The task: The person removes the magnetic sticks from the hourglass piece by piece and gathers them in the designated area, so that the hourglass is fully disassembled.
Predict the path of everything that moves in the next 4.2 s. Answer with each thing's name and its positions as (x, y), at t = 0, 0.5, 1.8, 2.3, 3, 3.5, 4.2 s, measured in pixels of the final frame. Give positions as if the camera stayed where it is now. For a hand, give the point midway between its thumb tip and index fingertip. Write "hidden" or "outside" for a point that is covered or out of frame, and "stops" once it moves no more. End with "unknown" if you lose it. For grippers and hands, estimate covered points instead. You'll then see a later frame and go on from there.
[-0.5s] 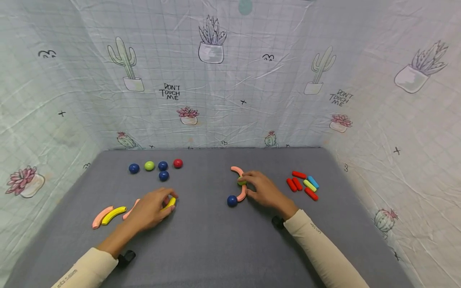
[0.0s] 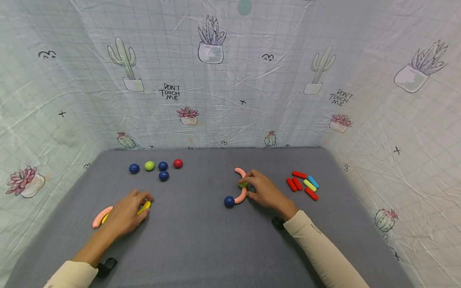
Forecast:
blue magnetic ball: (229, 202) (223, 203) (196, 190) (182, 173) stops
pink curved magnetic stick: (241, 196) (236, 201) (224, 211) (224, 211) (224, 211) (227, 211) (183, 206)
green magnetic ball: (243, 184) (242, 188) (237, 202) (237, 203) stops
pink curved magnetic stick: (241, 172) (242, 175) hidden hidden (244, 200) stops
left hand: (150, 207) (170, 202) (202, 193) (186, 174) (206, 186) (228, 210) (189, 207)
right hand: (240, 190) (238, 195) (232, 205) (232, 206) (236, 206) (234, 207) (237, 205)

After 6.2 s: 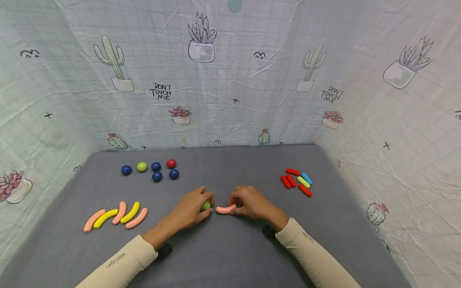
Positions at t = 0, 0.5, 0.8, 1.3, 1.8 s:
green magnetic ball: (206, 206) (156, 180) (143, 177) stops
pink curved magnetic stick: (226, 210) (226, 210) (225, 211) (224, 211) (187, 219)
left hand: (211, 208) (162, 181) (148, 178) (146, 176) (145, 176)
right hand: (228, 211) (227, 211) (226, 211) (225, 211) (188, 221)

